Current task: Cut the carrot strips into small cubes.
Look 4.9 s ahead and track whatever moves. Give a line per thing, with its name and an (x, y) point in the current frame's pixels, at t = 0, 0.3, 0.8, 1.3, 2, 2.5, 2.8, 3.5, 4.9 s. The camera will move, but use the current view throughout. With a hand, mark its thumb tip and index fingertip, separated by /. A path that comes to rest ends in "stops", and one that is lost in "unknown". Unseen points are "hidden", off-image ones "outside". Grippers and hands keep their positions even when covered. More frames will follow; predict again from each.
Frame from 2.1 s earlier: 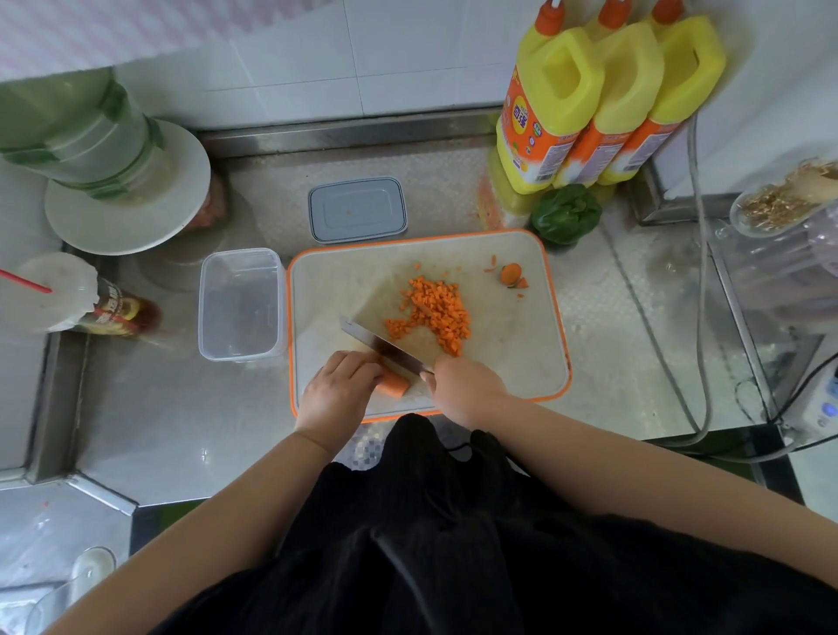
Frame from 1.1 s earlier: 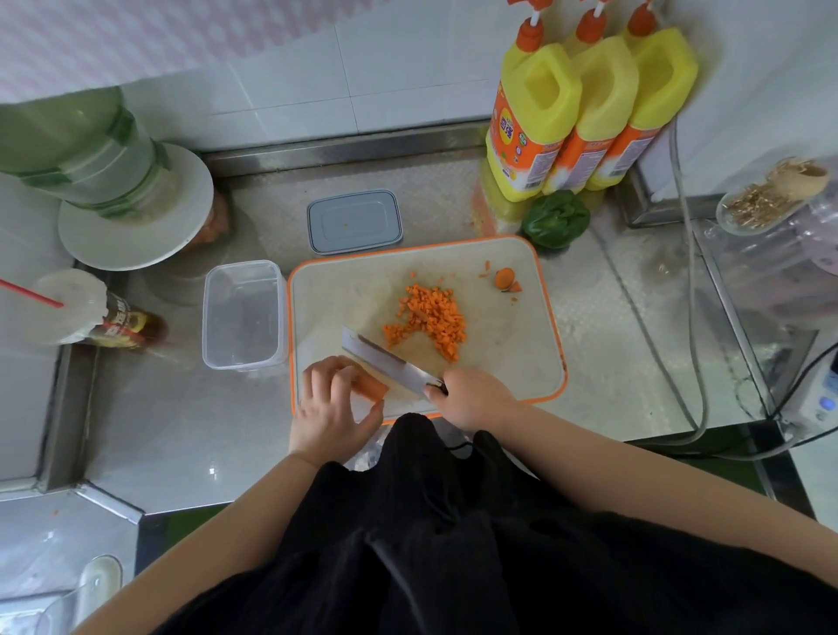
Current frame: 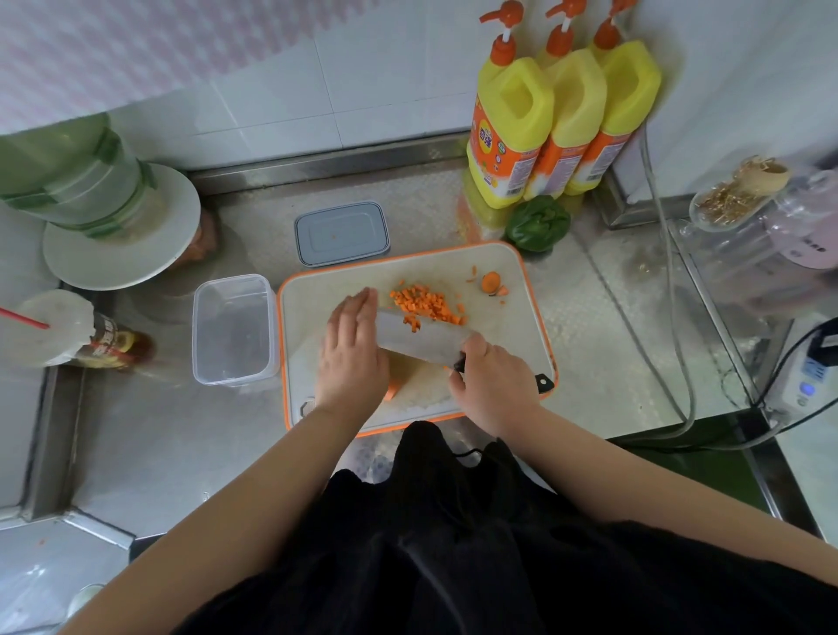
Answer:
steel kitchen knife with black handle: (429, 340) (447, 345) (467, 333) (470, 315) (392, 361) (382, 364) (378, 365) (363, 354) (393, 359)
left hand: (368, 343)/(370, 292) (406, 349)/(451, 313) (386, 338)/(409, 293) (389, 319)/(402, 313) (379, 387)/(375, 385) (376, 381)/(378, 382) stops
right hand: (455, 368)/(470, 350) (466, 377)/(477, 359) (501, 370)/(515, 356) (502, 350)/(517, 340) (430, 382)/(444, 400) (422, 390)/(433, 401) (429, 397)/(434, 405) (421, 380)/(416, 395) (429, 386)/(443, 399)

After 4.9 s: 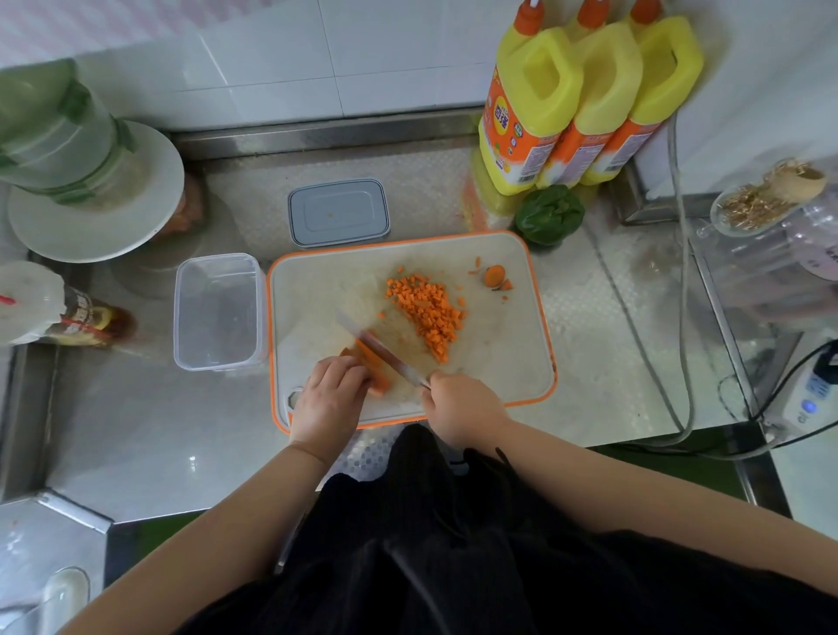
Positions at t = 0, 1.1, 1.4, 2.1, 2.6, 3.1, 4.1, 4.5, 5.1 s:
steel kitchen knife with black handle: (388, 355) (364, 350) (369, 357) (367, 360) (359, 356) (364, 354) (358, 353) (369, 361) (370, 361)
right hand: (424, 386)/(438, 400) (417, 389)/(418, 400) (414, 394)/(422, 400) (412, 398)/(421, 403) (419, 395)/(418, 406) (412, 393)/(418, 401) (407, 389)/(405, 395) (423, 405)/(418, 404) (406, 393)/(419, 395)

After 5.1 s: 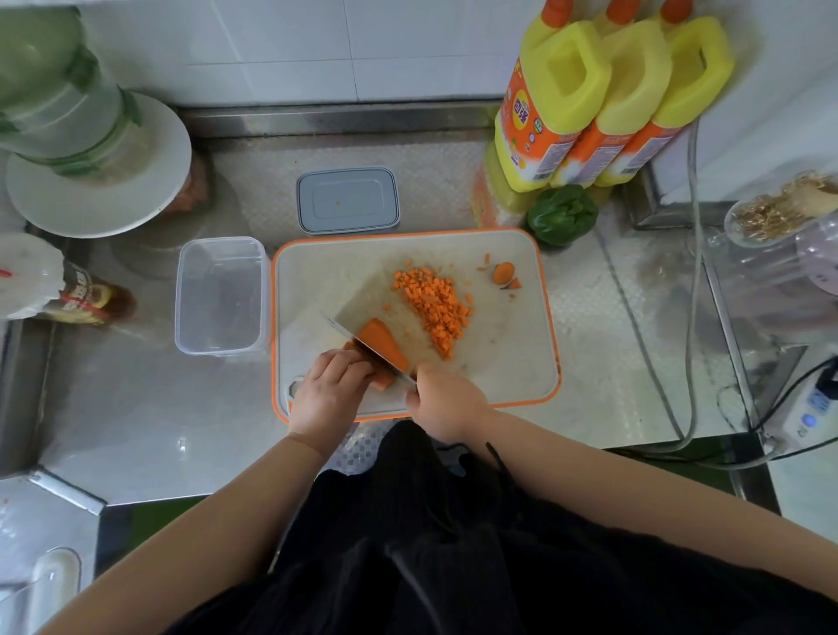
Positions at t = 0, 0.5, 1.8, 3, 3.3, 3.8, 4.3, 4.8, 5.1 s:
steel kitchen knife with black handle: (375, 354) (369, 349) (364, 348) (370, 361) (363, 355) (353, 341) (366, 359) (358, 347) (363, 343)
right hand: (411, 388)/(423, 390) (410, 384)/(421, 393) (409, 387)/(418, 407) (411, 396)/(420, 403) (412, 399)/(418, 410) (399, 387)/(401, 398) (416, 407)/(422, 418) (401, 391)/(404, 397) (399, 380)/(408, 388)

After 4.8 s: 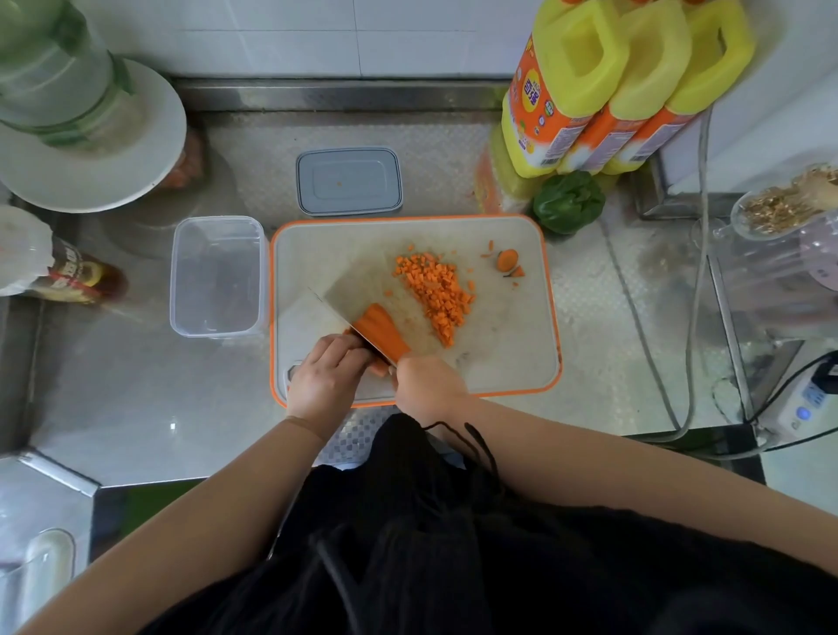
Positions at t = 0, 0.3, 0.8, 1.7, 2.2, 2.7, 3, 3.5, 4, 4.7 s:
steel kitchen knife with black handle: (359, 333) (364, 328) (367, 327) (355, 333) (356, 335) (362, 340) (356, 333) (358, 335) (365, 339) (373, 346)
right hand: (402, 377)/(405, 384) (400, 366)/(409, 374) (398, 363)/(406, 375) (408, 385)/(414, 399) (405, 382)/(413, 397) (413, 394)/(413, 404) (403, 382)/(406, 395) (401, 379)/(406, 391) (404, 380)/(407, 365) (405, 381)/(415, 370)

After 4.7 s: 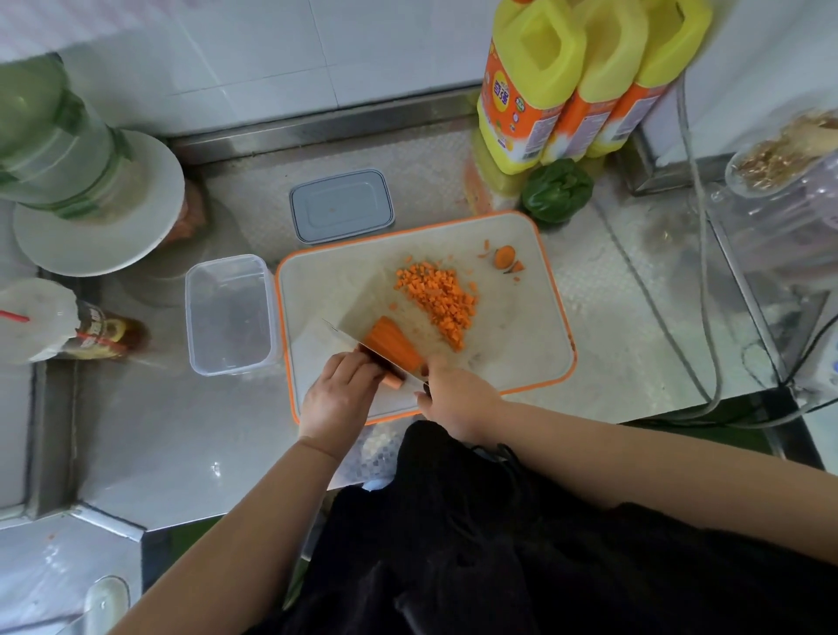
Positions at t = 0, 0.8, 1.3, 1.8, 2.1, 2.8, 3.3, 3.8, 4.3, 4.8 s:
steel kitchen knife with black handle: (384, 360) (377, 357) (359, 344) (376, 357) (362, 347) (366, 351) (374, 349) (375, 356) (381, 342) (381, 347)
left hand: (369, 374)/(380, 370) (368, 377)/(376, 371) (370, 372)/(377, 367) (369, 372)/(378, 366) (371, 368)/(379, 365) (372, 374)/(378, 367) (368, 369)/(371, 366) (366, 372)/(369, 364) (370, 363)/(374, 354) (361, 372)/(368, 360)
right hand: (419, 389)/(428, 378) (421, 387)/(439, 402) (412, 379)/(417, 394) (426, 391)/(439, 409) (414, 388)/(418, 404) (409, 388)/(396, 364) (406, 381)/(420, 381) (419, 384)/(435, 396) (422, 369)/(438, 385) (419, 376)/(436, 390)

